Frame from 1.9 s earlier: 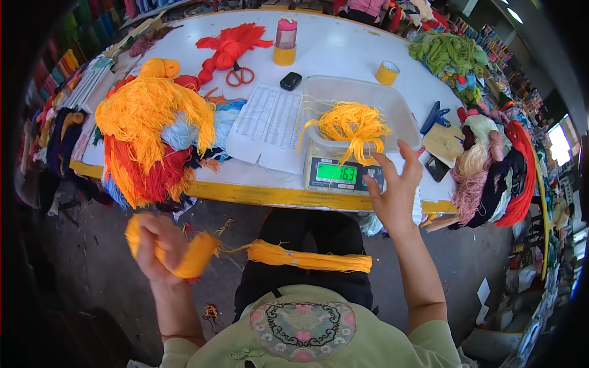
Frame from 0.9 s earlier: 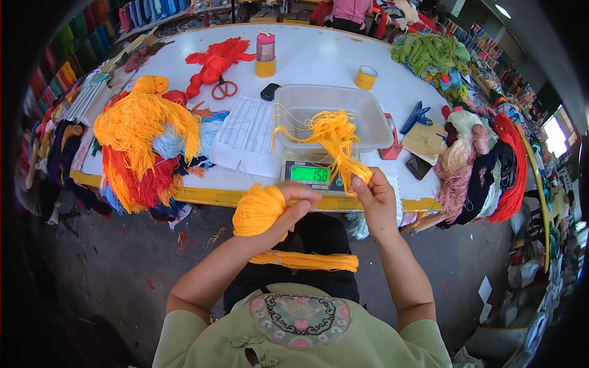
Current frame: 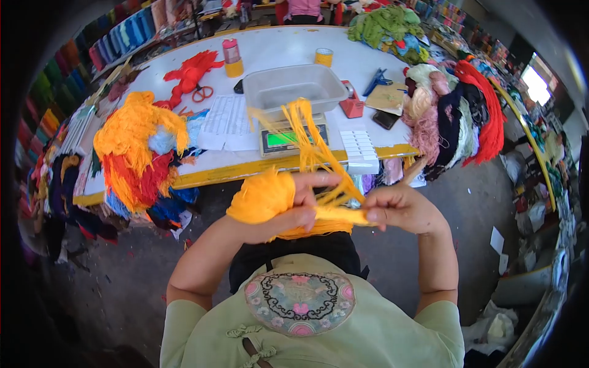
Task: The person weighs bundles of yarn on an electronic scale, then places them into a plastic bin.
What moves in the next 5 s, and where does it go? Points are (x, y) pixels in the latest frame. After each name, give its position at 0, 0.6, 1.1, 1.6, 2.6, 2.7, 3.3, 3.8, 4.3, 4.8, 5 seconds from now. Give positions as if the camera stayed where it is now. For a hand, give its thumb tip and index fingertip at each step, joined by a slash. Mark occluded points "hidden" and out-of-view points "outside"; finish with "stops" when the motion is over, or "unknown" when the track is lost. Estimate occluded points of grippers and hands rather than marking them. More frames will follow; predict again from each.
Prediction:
large yellow yarn skein: (263, 197) (299, 179) (303, 167) (278, 175) (275, 183) (275, 182) (273, 180) (262, 189) (246, 187) (251, 171) (250, 179)
small yellow yarn bundle: (322, 170) (358, 196) (362, 194) (350, 204) (349, 211) (349, 211) (345, 208) (337, 219) (302, 187) (291, 188) (296, 184)
small white label: hidden hidden hidden hidden (367, 152) (368, 150) (348, 173) (318, 166) (281, 157) (289, 173) (289, 166)
left hand: (316, 213)/(333, 178) (338, 194)/(347, 173) (333, 178)/(339, 162) (310, 179)/(313, 167) (306, 186)/(309, 176) (306, 184)/(308, 176) (305, 186)/(307, 174) (293, 191)/(294, 167) (288, 172)/(288, 159) (285, 172)/(288, 179) (286, 171)/(290, 175)
right hand: (366, 212)/(365, 217) (377, 158)/(378, 148) (375, 160)/(379, 153) (374, 159)/(375, 152) (372, 158)/(372, 150) (373, 157)/(373, 149) (359, 177)/(361, 172) (303, 178)/(299, 166) (292, 166)/(289, 153) (292, 178)/(295, 169) (293, 174)/(296, 152)

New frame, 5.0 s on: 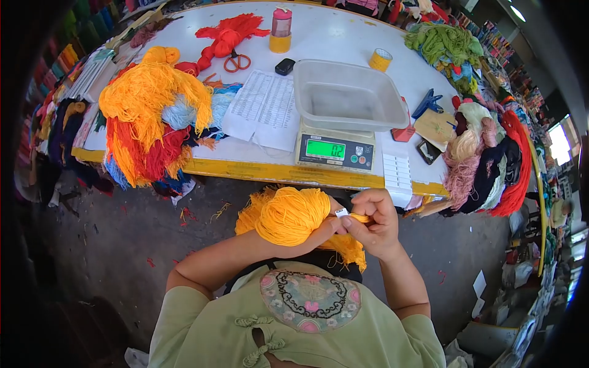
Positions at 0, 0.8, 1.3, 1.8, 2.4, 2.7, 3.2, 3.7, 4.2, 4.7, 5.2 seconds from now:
large yellow yarn skein: (291, 215) (197, 186) (149, 203) (213, 188) (253, 172) (263, 186) (150, 172) (130, 182) (251, 197) (202, 204) (241, 224)
small yellow yarn bundle: (348, 245) (303, 234) (297, 231) hidden hidden hidden hidden hidden hidden hidden hidden
small yellow yarn bundle: hidden hidden hidden hidden (304, 172) (316, 193) (359, 215) (380, 231) (382, 100) (341, 97) (364, 106)
small white label: (341, 213) (267, 230) (288, 228) hidden hidden hidden hidden hidden hidden hidden hidden
left hand: (337, 220)/(340, 224) (209, 204)/(223, 211) (142, 185)/(148, 179) (229, 274)/(276, 148) (291, 187)/(297, 148) (276, 202)/(292, 182) (88, 136)/(93, 137) (100, 147)/(106, 140) (278, 202)/(284, 207) (215, 217)/(235, 189) (264, 238)/(280, 236)
right hand: (342, 221)/(354, 199) (390, 241)/(391, 246) (374, 248)/(377, 245) (255, 206)/(254, 187) (312, 173)/(310, 172) (322, 195)/(322, 202) (421, 220)/(421, 228) (441, 219)/(438, 218) unknown

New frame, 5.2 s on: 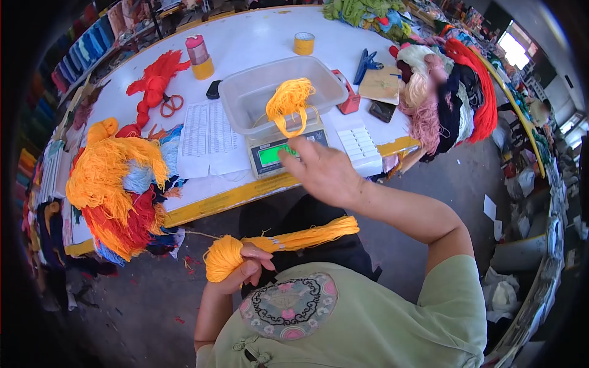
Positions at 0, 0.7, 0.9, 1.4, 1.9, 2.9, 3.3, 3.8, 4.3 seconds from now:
large yellow yarn skein: (224, 259) (288, 232) (288, 237) (279, 229) (226, 237) (269, 232) (270, 228) (263, 236) (255, 250)
small yellow yarn bundle: (289, 101) (289, 101) (289, 101) (289, 101) (289, 102) (293, 155) (297, 153) (292, 147) (302, 150)
small white label: hidden hidden hidden hidden hidden (360, 160) (346, 170) (323, 188) (287, 214)
left hand: (248, 263)/(263, 255) (326, 252)/(326, 252) (323, 259)/(323, 257) (302, 240)/(302, 242) (248, 237)/(264, 209) (305, 229)/(309, 212) (300, 226)/(301, 207) (293, 232)/(291, 210) (280, 228)/(280, 209)
right hand: (298, 175)/(289, 160) (221, 324)/(223, 322) (221, 325)/(222, 324) (227, 317)/(222, 314) (301, 145)/(301, 132) (363, 168)/(362, 154) (362, 178)/(366, 172) (308, 224)/(305, 216) (297, 226)/(289, 203)

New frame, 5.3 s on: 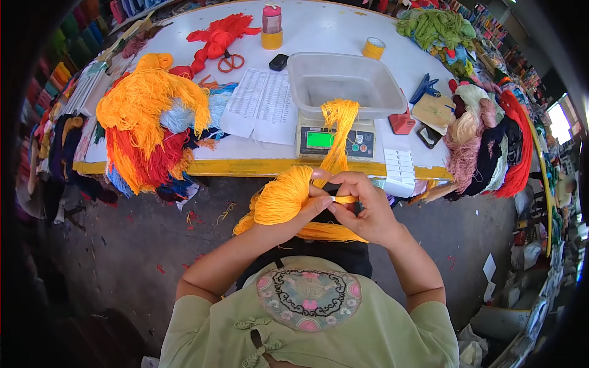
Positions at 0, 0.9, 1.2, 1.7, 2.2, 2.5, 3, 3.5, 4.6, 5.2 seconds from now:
large yellow yarn skein: (282, 196) (160, 197) (218, 183) (255, 175) (265, 177) (257, 172) (256, 169) (164, 193) hidden (179, 227)
small yellow yarn bundle: (340, 143) (308, 226) hidden hidden hidden hidden hidden hidden hidden hidden
small yellow yarn bundle: hidden hidden hidden hidden hidden (300, 159) (293, 163) (346, 215) hidden (343, 92)
left hand: (325, 199)/(326, 187) (172, 185)/(179, 177) (225, 249)/(269, 145) (290, 185)/(290, 150) (298, 192)/(300, 152) (284, 186)/(290, 147) (277, 187)/(288, 164) (106, 163)/(112, 164) unknown
right hand: (332, 206)/(335, 182) (367, 223)/(363, 218) (270, 203)/(272, 181) (294, 191)/(303, 185) (304, 194)/(301, 187) (309, 178)/(303, 175) (306, 182)/(299, 182) (399, 210)/(402, 220) unknown

